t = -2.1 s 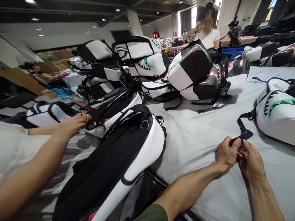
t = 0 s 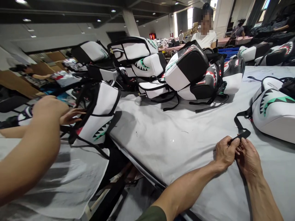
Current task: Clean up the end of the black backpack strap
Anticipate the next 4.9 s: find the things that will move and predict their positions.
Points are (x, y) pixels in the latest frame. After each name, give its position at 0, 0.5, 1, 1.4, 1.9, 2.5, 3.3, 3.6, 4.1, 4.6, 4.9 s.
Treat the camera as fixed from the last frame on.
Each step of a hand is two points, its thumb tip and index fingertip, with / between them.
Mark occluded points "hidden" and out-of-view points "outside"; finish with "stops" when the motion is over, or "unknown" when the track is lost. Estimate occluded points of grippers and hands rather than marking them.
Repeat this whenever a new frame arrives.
black backpack strap: (240, 127) (242, 130) (247, 131) (248, 130) (248, 130) (247, 129) (246, 129) (247, 129) (247, 129) (249, 128) (251, 128)
right hand: (240, 139)/(239, 137) (244, 138)/(245, 143) (248, 136)/(244, 144) (249, 137)/(244, 144) (250, 136)/(245, 144) (248, 136)/(245, 145) (250, 136)/(246, 145) (251, 137)/(246, 146) (250, 136)/(243, 142) (248, 137)/(238, 139) (244, 137)/(236, 138)

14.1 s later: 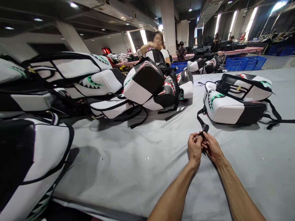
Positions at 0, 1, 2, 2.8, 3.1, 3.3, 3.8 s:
black backpack strap: (203, 123) (206, 123) (208, 120) stops

